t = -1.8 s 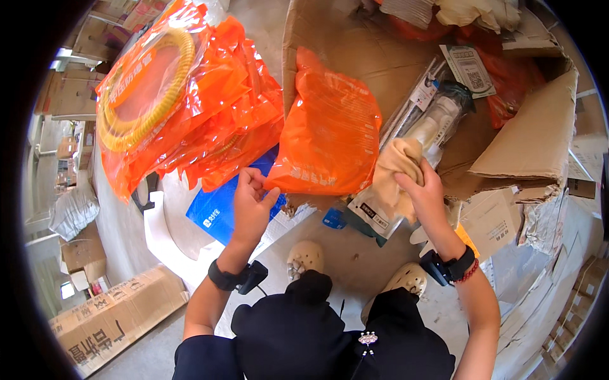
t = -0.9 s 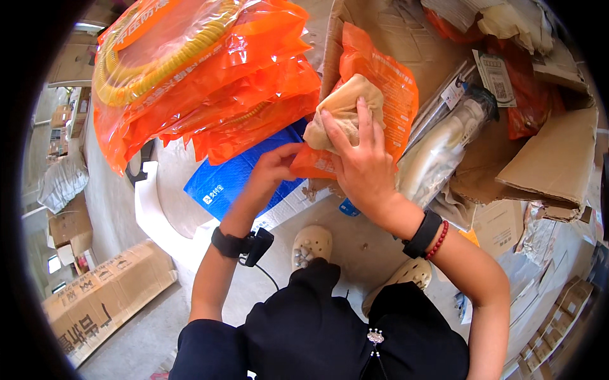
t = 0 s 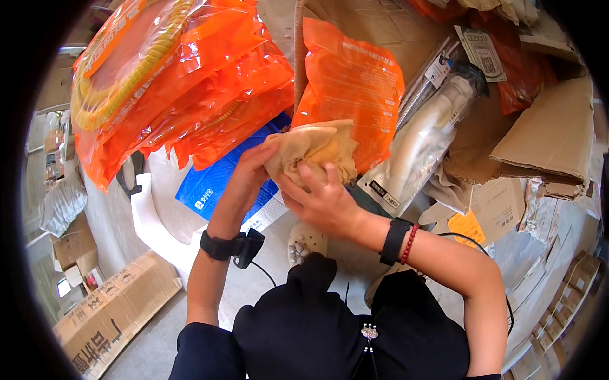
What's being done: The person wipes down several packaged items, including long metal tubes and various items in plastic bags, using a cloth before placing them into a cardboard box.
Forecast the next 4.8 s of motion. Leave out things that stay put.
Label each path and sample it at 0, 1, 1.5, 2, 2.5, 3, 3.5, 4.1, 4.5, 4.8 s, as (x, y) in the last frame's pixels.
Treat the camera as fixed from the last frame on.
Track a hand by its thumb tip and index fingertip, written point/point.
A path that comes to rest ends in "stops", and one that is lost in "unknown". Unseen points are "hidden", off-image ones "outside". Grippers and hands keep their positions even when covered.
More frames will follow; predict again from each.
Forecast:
orange plastic bag with coiled yellow hose: (348, 95) (383, 98) (424, 123) (421, 123) (423, 119) (410, 114) (413, 109) (385, 124) (393, 116) (381, 103)
beige wiping cloth: (312, 152) (394, 158) (416, 185) (427, 183) (447, 160) (463, 137) (445, 119) (427, 84) (456, 97) (459, 105)
left hand: (272, 140)/(290, 138) (357, 148)/(353, 137) (380, 182)/(408, 160) (402, 171)/(419, 125) (398, 163)/(420, 131) (407, 157)/(417, 135) (398, 156)/(419, 84) (384, 160)/(400, 106) (379, 156)/(397, 77) (365, 141)/(374, 70)
right hand: (296, 200)/(289, 190) (398, 154)/(396, 131) (442, 152)/(425, 139) (460, 140)/(434, 127) (483, 129)/(460, 118) (479, 142)/(470, 114) (417, 139)/(451, 99) (431, 63)/(440, 55) (473, 79)/(468, 68) (486, 87)/(476, 74)

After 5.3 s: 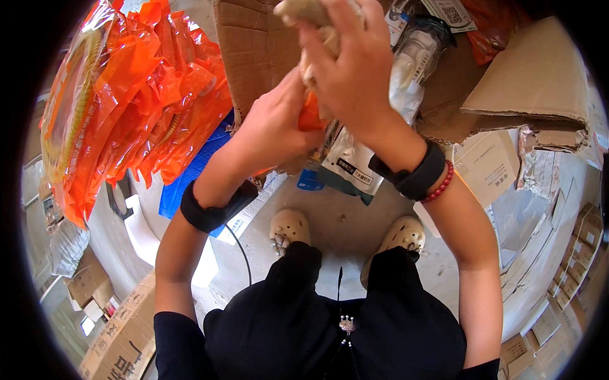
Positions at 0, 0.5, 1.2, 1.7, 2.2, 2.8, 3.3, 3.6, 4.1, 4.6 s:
orange plastic bag with coiled yellow hose: (310, 109) (342, 98) (321, 121) (333, 119) (323, 81) (296, 100) (281, 108) (271, 142) (281, 176) (284, 173)
beige wiping cloth: (316, 33) (373, 46) (348, 41) (365, 63) (387, 58) (334, 37) (373, 73) (393, 95) (375, 127) (382, 104)
left hand: (321, 131)/(328, 64) (324, 145)/(350, 62) (339, 90)/(341, 32) (335, 90)/(348, 50) (320, 87)/(326, 42) (314, 86)/(317, 61) (262, 154)/(265, 104) (210, 200)/(216, 137) (212, 218)/(224, 165) (224, 212)/(241, 164)
right hand: (313, 22)/outside (382, 12)/(371, 5) (350, 56)/(344, 27) (359, 1)/(350, 9) (403, 36)/(399, 23) (317, 64)/(314, 38) (379, 35)/(364, 36) (407, 62)/(386, 60) (384, 63)/(337, 92) (396, 71)/(368, 77)

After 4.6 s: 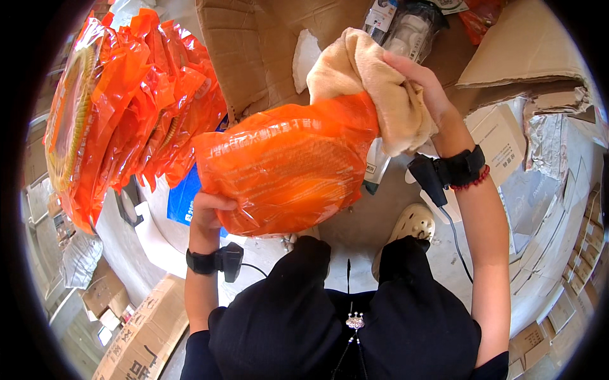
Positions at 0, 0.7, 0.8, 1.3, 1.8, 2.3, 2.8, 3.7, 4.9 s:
orange plastic bag with coiled yellow hose: (285, 166) (281, 132) (279, 124) (282, 177) (228, 251) (237, 234) (244, 235) (266, 211) (330, 207)
beige wiping cloth: (376, 87) (406, 98) (405, 122) (395, 187) (321, 191) (333, 194) (336, 211) (327, 216) (402, 239)
left hand: (228, 209)/(242, 161) (208, 184)/(224, 133) (207, 178)/(223, 128) (238, 234)/(236, 195) (212, 289)/(204, 263) (220, 271)/(215, 251) (221, 268)/(217, 247) (246, 238)/(254, 223) (288, 247)/(302, 215)
right hand: (386, 53)/(359, 62) (414, 71)/(395, 67) (406, 94)/(385, 88) (377, 150)/(368, 137) (314, 189)/(312, 178) (323, 188)/(325, 181) (321, 212)/(325, 199) (310, 193)/(309, 195) (392, 236)/(381, 214)

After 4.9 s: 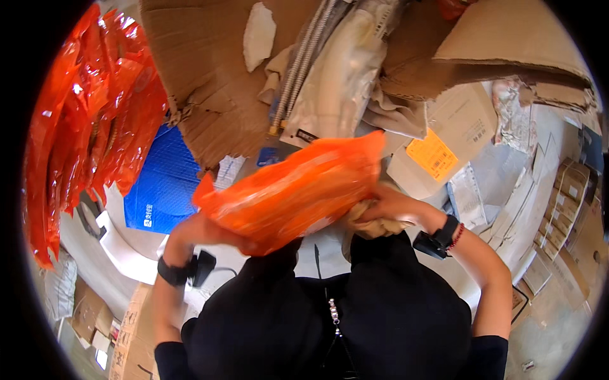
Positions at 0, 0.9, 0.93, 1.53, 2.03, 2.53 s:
orange plastic bag with coiled yellow hose: (293, 195) (479, 150) (481, 146) (453, 132) (439, 139) (436, 157)
beige wiping cloth: (373, 220) (476, 212) (477, 212) (462, 195) (437, 214) (457, 214)
left hand: (253, 244)/(263, 206) (454, 165)/(455, 143) (459, 157)/(457, 135) (422, 134)/(418, 95) (419, 138)/(418, 121) (418, 175)/(422, 134)
right hand: (362, 218)/(348, 196) (483, 192)/(472, 184) (486, 191)/(474, 184) (473, 180)/(466, 174) (439, 211)/(428, 199) (457, 194)/(445, 186)

